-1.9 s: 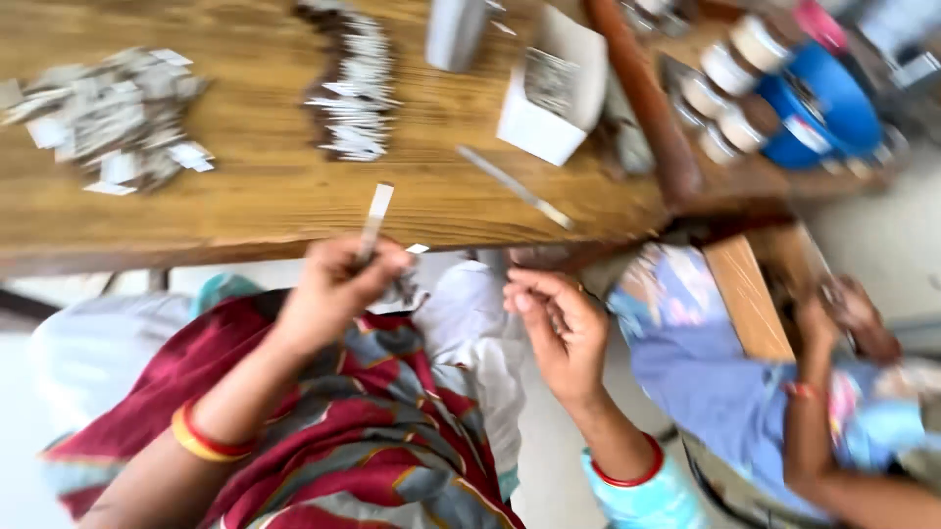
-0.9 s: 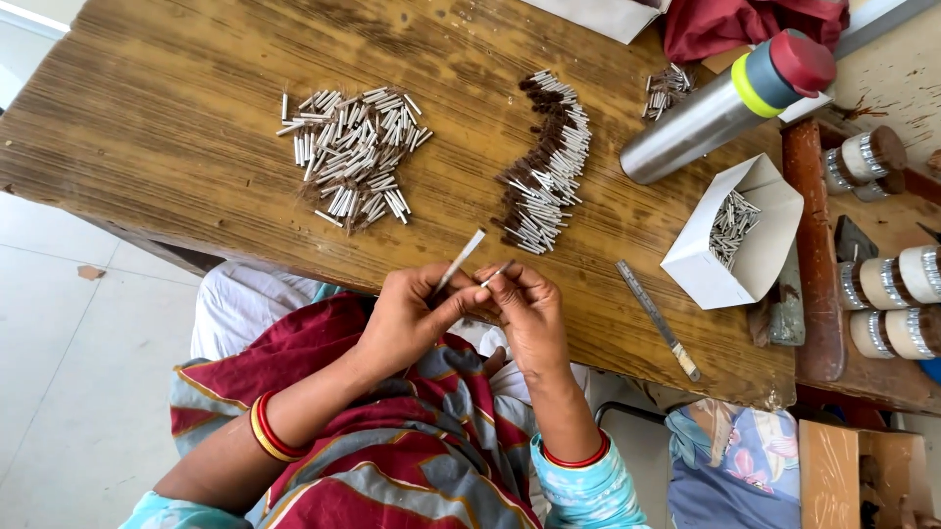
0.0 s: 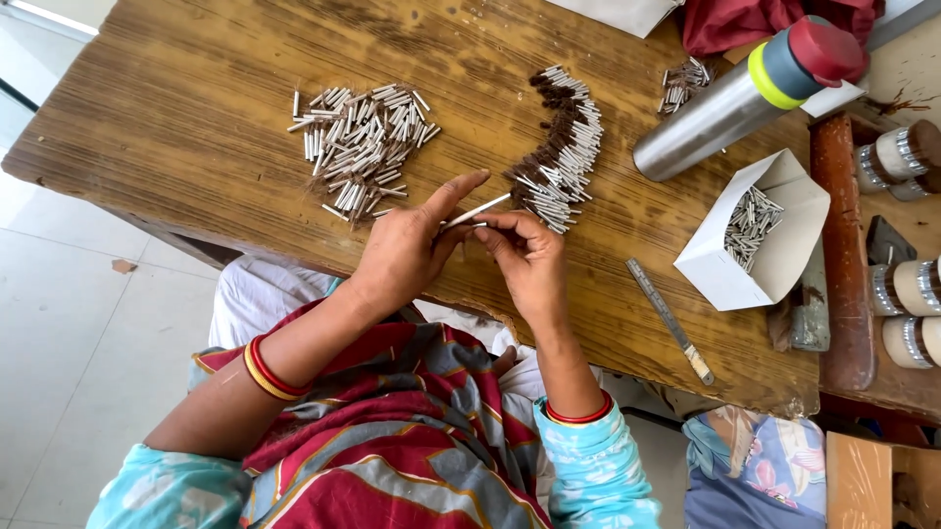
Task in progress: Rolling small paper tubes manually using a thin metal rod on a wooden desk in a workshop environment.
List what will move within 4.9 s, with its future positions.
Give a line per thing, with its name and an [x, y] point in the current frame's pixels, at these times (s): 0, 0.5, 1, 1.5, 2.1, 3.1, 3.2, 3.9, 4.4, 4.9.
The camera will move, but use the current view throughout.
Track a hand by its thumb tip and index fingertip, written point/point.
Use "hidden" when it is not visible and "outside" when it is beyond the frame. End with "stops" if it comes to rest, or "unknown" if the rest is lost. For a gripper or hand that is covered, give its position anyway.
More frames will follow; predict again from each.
thin metal rod: [473, 212] [483, 236] [491, 241] [460, 229] [484, 255] [491, 243] [493, 244] [498, 246] [496, 248] [469, 231]
small white tube with brown tuft: [479, 225] [537, 227] [530, 232] [495, 253] [539, 203] hidden hidden hidden hidden hidden
small white tube with brown tuft: hidden hidden hidden hidden hidden [530, 237] [532, 237] [535, 240] [536, 242] [500, 257]
left hand: [470, 233]/[479, 178] [446, 253]/[461, 228] [455, 259]/[462, 242] [478, 266]/[479, 269] [447, 252]/[462, 239] [457, 264]/[470, 242] [455, 266]/[471, 244] [459, 264]/[472, 243] [459, 265]/[471, 244] [484, 267]/[488, 270]
right hand: [481, 232]/[481, 218] [540, 231]/[531, 226] [534, 233]/[526, 227] [518, 243]/[509, 241] [544, 217]/[543, 200] [541, 237]/[534, 234] [545, 237]/[536, 234] [550, 237]/[542, 235] [538, 240]/[531, 238] [513, 254]/[509, 248]

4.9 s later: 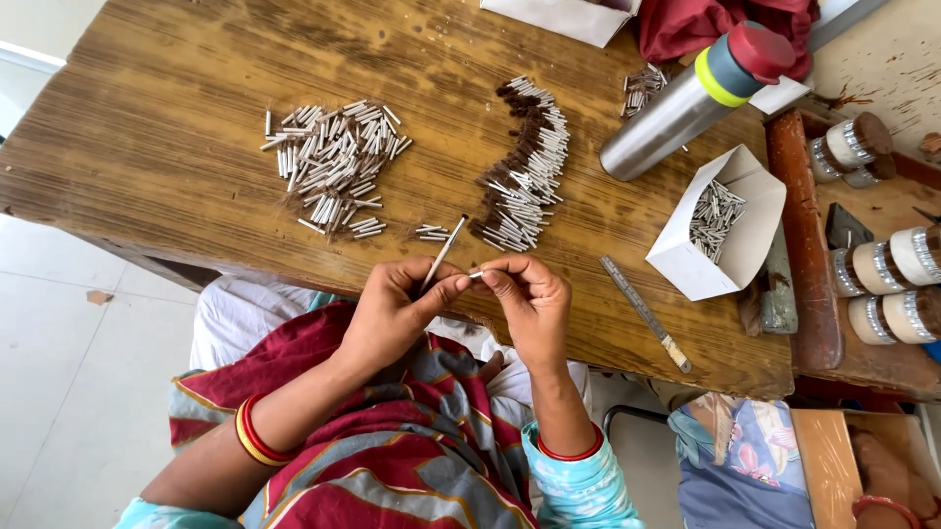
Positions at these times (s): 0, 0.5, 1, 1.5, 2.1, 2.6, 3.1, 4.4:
thin metal rod: [444, 251] [444, 257] [450, 224] [473, 224] [466, 242] [462, 249] [447, 250] [466, 206]
small white tube with brown tuft: [476, 275] [477, 278] [510, 221] hidden hidden hidden hidden hidden
small white tube with brown tuft: hidden hidden hidden [467, 232] [510, 226] [505, 236] [497, 243] [501, 216]
left hand: [462, 286]/[466, 289] [463, 291]/[465, 295] [423, 243]/[431, 228] [446, 240]/[458, 190] [428, 266]/[439, 241] [422, 274]/[435, 250] [429, 274]/[431, 263] [434, 217]/[438, 207]
right hand: [490, 271]/[485, 266] [500, 265]/[490, 264] [513, 237]/[509, 222] [470, 241]/[471, 227] [515, 230]/[506, 225] [508, 240]/[499, 233] [492, 251]/[487, 245] [500, 233]/[501, 216]

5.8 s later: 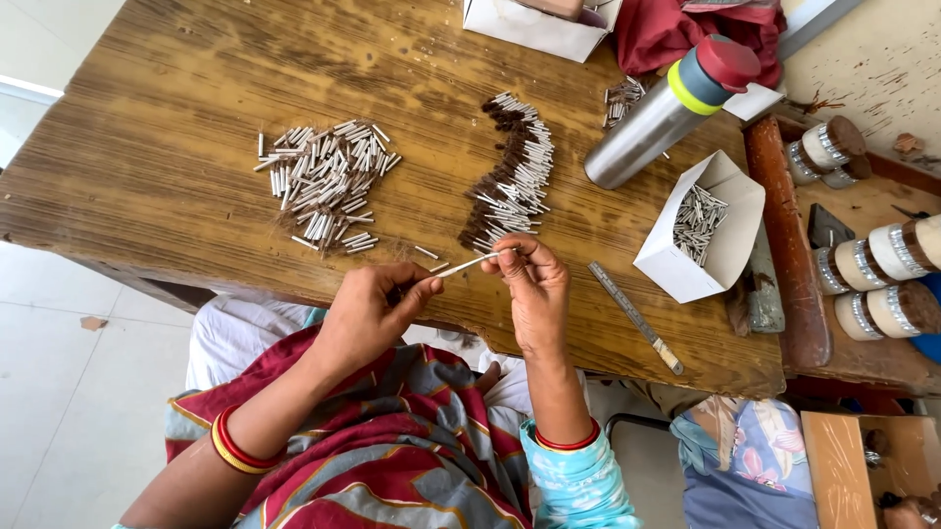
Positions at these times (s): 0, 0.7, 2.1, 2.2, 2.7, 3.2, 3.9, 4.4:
thin metal rod: [457, 267] [421, 250] [442, 231] [454, 258] [458, 265] [436, 248] [450, 274] [445, 243]
small white tube with brown tuft: [501, 253] [465, 270] hidden hidden hidden hidden hidden hidden
small white tube with brown tuft: hidden hidden [491, 254] [505, 248] [493, 256] [469, 267] [493, 231] hidden
small white tube with brown tuft: hidden hidden [447, 269] [447, 269] hidden hidden hidden [474, 265]
left hand: [433, 288]/[430, 282] [449, 284]/[451, 290] [414, 250]/[421, 229] [422, 273]/[430, 253] [430, 283]/[438, 264] [451, 278]/[451, 286] [422, 286]/[423, 274] [415, 262]/[424, 240]
right hand: [508, 254]/[501, 246] [489, 260]/[480, 259] [499, 257]/[494, 253] [512, 250]/[505, 246] [496, 256]/[490, 251] [485, 262]/[479, 257] [495, 244]/[493, 228] [484, 259]/[478, 256]

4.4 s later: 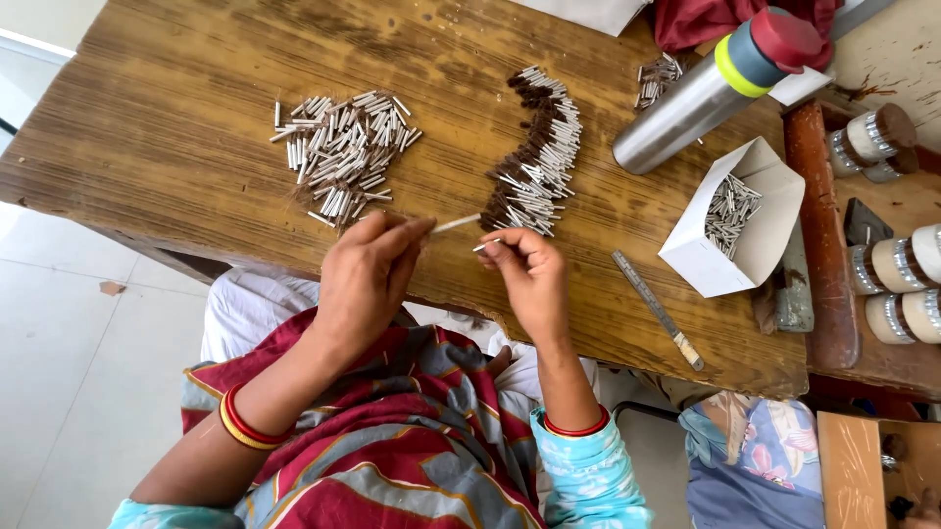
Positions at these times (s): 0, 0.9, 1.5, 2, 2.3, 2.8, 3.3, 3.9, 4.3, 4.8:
thin metal rod: [453, 223] [438, 238] [458, 233] [461, 287] [316, 266] [315, 231] [390, 222] [432, 254] [442, 257] [410, 244]
small white tube with brown tuft: [484, 245] [467, 254] [485, 232] [497, 201] hidden hidden hidden hidden hidden hidden
small white tube with brown tuft: hidden hidden hidden hidden hidden hidden [440, 246] [479, 244] [482, 244] [449, 262]
left hand: [422, 243]/[431, 220] [451, 267]/[452, 267] [434, 248]/[437, 241] [426, 277]/[448, 260] [386, 312]/[409, 288] [286, 256]/[298, 221] [419, 250]/[425, 253] [402, 273]/[405, 253] [411, 274]/[415, 258] [433, 276]/[435, 282]
right hand: [494, 240]/[489, 236] [474, 254]/[470, 244] [491, 229]/[486, 224] [500, 208]/[496, 196] [452, 223]/[444, 213] [378, 225]/[379, 216] [440, 255]/[440, 240] [495, 241]/[486, 240] [498, 243]/[491, 238] [466, 254]/[461, 254]

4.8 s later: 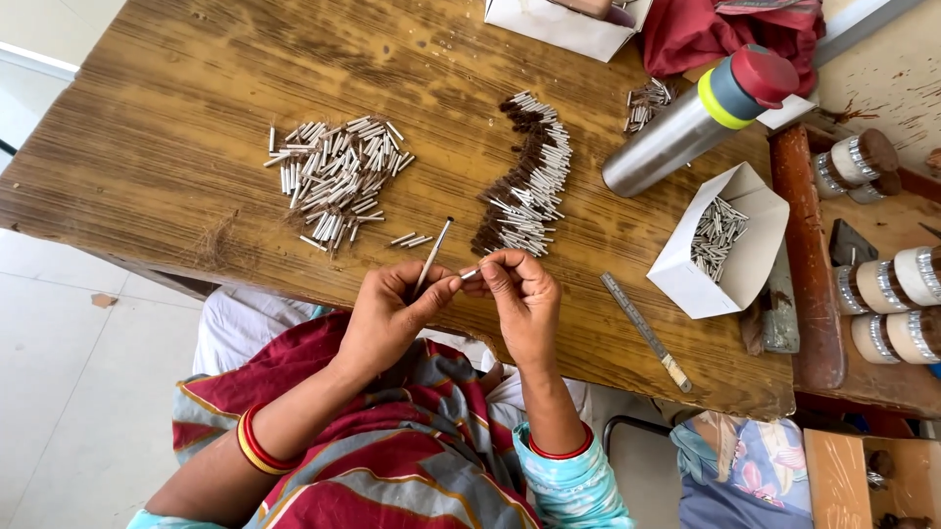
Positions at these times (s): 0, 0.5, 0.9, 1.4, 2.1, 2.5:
thin metal rod: [432, 254] [453, 288] [433, 226] [448, 224] [450, 261] [448, 257]
small white tube with brown tuft: [470, 273] [497, 246] [493, 229] hidden hidden hidden
small white tube with brown tuft: hidden hidden hidden hidden [496, 251] [468, 272]
left hand: [455, 287]/[456, 292] [431, 297]/[436, 279] [397, 243]/[400, 236] [424, 256]/[427, 225] [424, 277]/[426, 265] [458, 287]/[454, 299]
right hand: [488, 265]/[482, 265] [500, 253]/[494, 242] [497, 240]/[496, 223] [468, 266]/[466, 260] [506, 252]/[500, 246] [485, 265]/[478, 263]

